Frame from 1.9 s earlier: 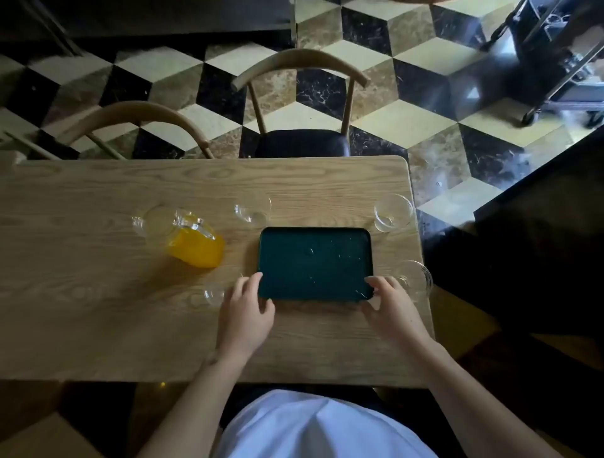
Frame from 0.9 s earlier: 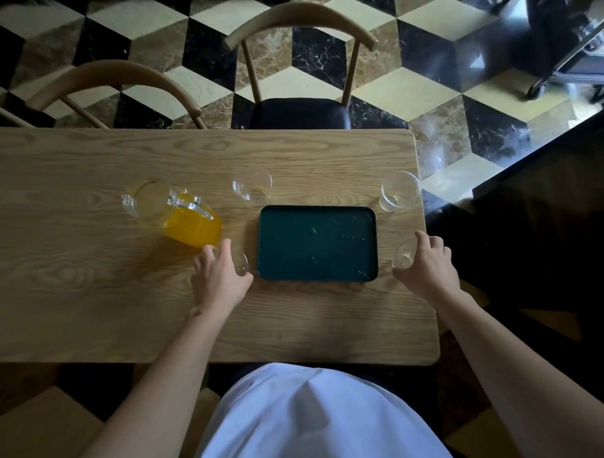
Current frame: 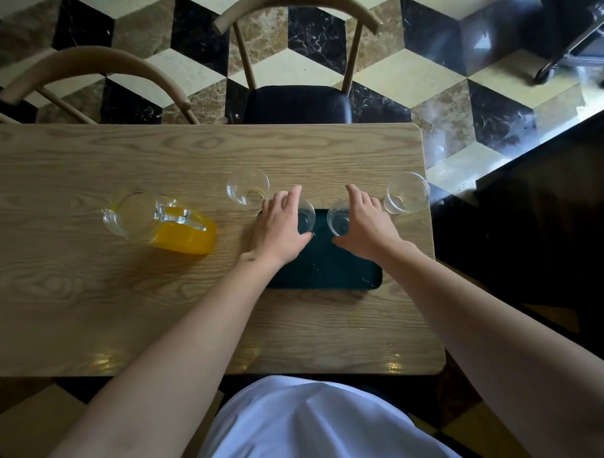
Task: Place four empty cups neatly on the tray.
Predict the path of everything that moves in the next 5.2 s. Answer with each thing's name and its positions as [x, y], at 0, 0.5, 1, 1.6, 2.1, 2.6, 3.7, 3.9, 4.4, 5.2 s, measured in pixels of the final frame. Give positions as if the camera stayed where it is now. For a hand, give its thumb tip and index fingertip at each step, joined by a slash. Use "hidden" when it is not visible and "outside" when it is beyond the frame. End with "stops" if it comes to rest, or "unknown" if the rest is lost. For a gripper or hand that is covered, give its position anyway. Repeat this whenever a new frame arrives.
clear plastic cup: [248, 187] [248, 187] [248, 187] [248, 187] [250, 184] [255, 169] [287, 271] [289, 268] [295, 260] [301, 264]
clear plastic cup: [407, 194] [407, 194] [407, 194] [407, 194] [399, 194] [404, 186] [347, 269] stops
left hand: [310, 233]/[295, 186] [309, 224]/[293, 179] [313, 220]/[289, 183] [269, 187]/[255, 156] [268, 203]/[253, 167] [274, 185]/[251, 143] [307, 288]/[277, 243] [309, 285]/[278, 240] [314, 278]/[284, 227] [319, 284]/[292, 237]
right hand: [336, 240]/[351, 183] [330, 236]/[349, 184] [326, 238]/[349, 181] [383, 212]/[399, 169] [392, 211]/[402, 163] [389, 205]/[421, 152] [332, 293]/[356, 238] [329, 292]/[354, 235] [331, 286]/[353, 229] [335, 291]/[349, 238]

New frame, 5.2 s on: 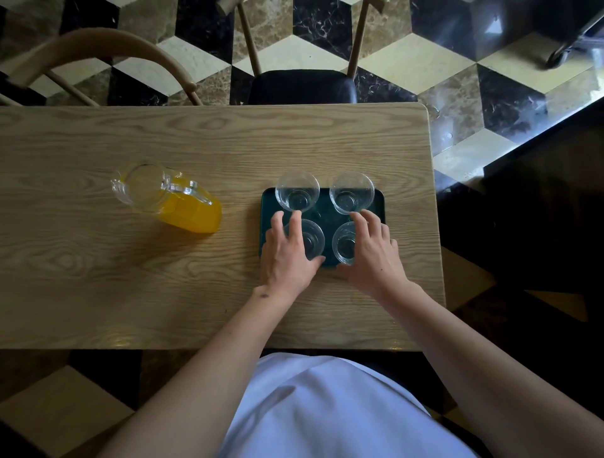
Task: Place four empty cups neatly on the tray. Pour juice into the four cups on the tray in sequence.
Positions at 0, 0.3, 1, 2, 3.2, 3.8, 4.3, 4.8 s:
glass pitcher of orange juice: [174, 199] [174, 199] [174, 199] [174, 199] [294, 316] [430, 344] [407, 314] [394, 311]
left hand: [323, 259]/[297, 212] [320, 259]/[297, 214] [251, 238]/[248, 247] [116, 203]/[162, 201] [237, 290]/[281, 295] [379, 307]/[397, 300] [369, 273]/[389, 278] [353, 276]/[381, 283]
right hand: [339, 267]/[353, 213] [338, 266]/[353, 215] [313, 259]/[330, 217] [166, 183]/[177, 196] [329, 320]/[324, 340] [510, 351]/[487, 374] [442, 289]/[441, 327] [404, 273]/[411, 306]

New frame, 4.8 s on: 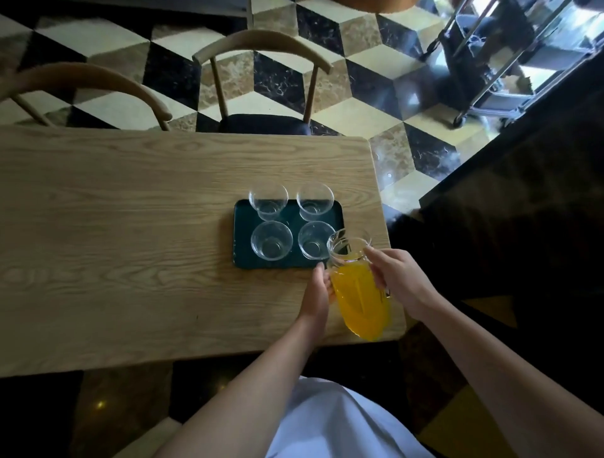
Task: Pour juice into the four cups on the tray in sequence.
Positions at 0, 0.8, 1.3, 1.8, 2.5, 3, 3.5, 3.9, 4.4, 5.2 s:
glass pitcher of orange juice: [359, 288] [371, 291] [373, 288] [375, 286] [375, 283] [378, 283] [379, 284] [379, 284] [380, 284] [375, 272]
left hand: [322, 263]/[346, 269] [326, 273]/[353, 279] [329, 284]/[356, 277] [329, 283]/[355, 275] [328, 282]/[355, 275] [329, 281]/[357, 276] [331, 282]/[358, 277] [330, 282]/[359, 277] [330, 282]/[358, 277] [326, 269]/[353, 265]
right hand: [363, 245]/[372, 271] [359, 237]/[370, 258] [349, 234]/[362, 253] [346, 231]/[358, 249] [339, 230]/[354, 247] [341, 231]/[355, 246] [341, 232]/[356, 248] [341, 232]/[354, 247] [341, 231]/[356, 250] [352, 215]/[366, 230]

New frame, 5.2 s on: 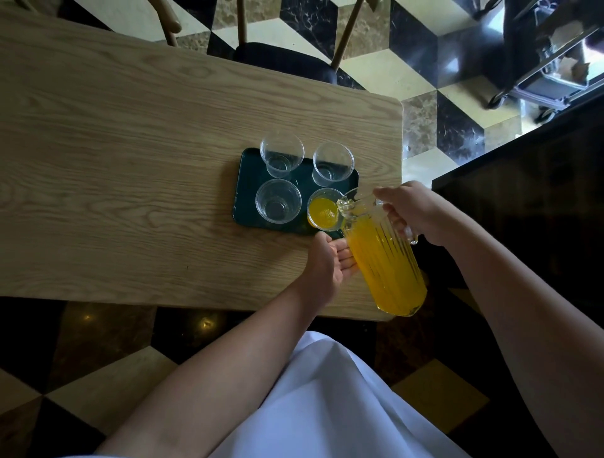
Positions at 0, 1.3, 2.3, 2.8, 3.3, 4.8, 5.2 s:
glass pitcher of orange juice: [382, 255] [395, 184] [399, 192] stops
left hand: [331, 242]/[360, 243] [354, 183]/[367, 185] [355, 196]/[374, 188] stops
right hand: [374, 191]/[387, 210] [387, 128]/[403, 147] [375, 139]/[390, 154] [368, 140]/[384, 154] stops

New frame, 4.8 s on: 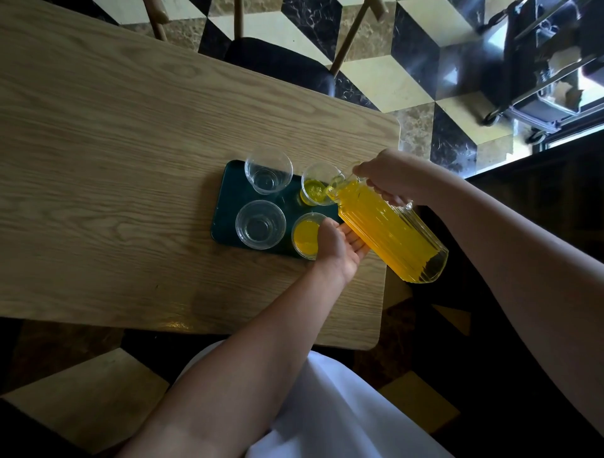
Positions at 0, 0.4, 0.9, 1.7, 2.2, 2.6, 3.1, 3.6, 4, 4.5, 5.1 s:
glass pitcher of orange juice: [390, 228] [391, 230] [392, 231] [392, 231] [392, 233] [387, 233] [389, 236] [374, 235] [357, 227] [344, 223] [336, 217]
left hand: [338, 225]/[364, 219] [339, 226]/[365, 220] [338, 227]/[365, 221] [337, 227]/[363, 222] [337, 228]/[363, 222] [336, 227]/[354, 223] [343, 228]/[355, 226] [323, 224]/[342, 224] [307, 220]/[332, 216] [290, 217]/[316, 211] [284, 214]/[313, 206]
right hand: [357, 171]/[371, 188] [360, 172]/[373, 188] [358, 175]/[372, 189] [358, 175]/[372, 189] [359, 174]/[373, 190] [372, 173]/[387, 195] [383, 171]/[396, 198] [357, 167]/[373, 190] [336, 157]/[352, 180] [313, 153]/[327, 174] [298, 151]/[311, 165]

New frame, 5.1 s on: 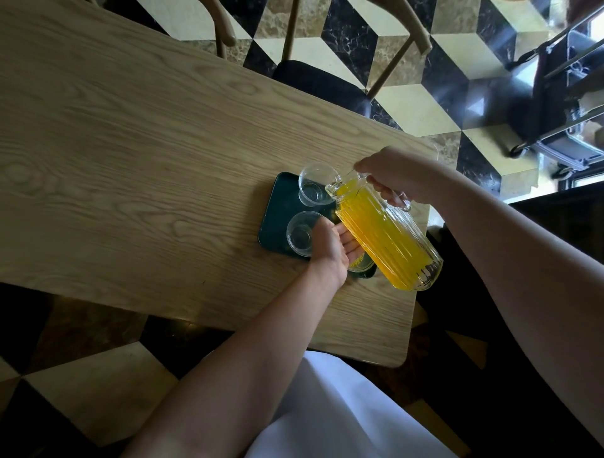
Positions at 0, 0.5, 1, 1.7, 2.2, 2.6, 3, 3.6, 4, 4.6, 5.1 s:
glass pitcher of orange juice: [386, 233] [386, 236] [386, 235] [384, 232] [385, 232] [385, 233] [383, 232] [386, 244] [387, 274] [372, 275] [372, 291]
left hand: [333, 226]/[361, 221] [332, 227]/[360, 225] [330, 228]/[358, 225] [329, 228]/[355, 224] [329, 227]/[356, 224] [329, 228]/[357, 224] [328, 226]/[354, 224] [335, 224]/[350, 231] [328, 246]/[350, 260] [325, 261]/[336, 264] [321, 278]/[328, 283]
right hand: [357, 169]/[372, 184] [355, 170]/[368, 185] [353, 171]/[366, 184] [349, 169]/[361, 181] [347, 168]/[361, 181] [345, 170]/[360, 182] [349, 168]/[363, 182] [377, 171]/[394, 191] [375, 206]/[392, 230] [359, 207]/[376, 232] [347, 222]/[363, 241]

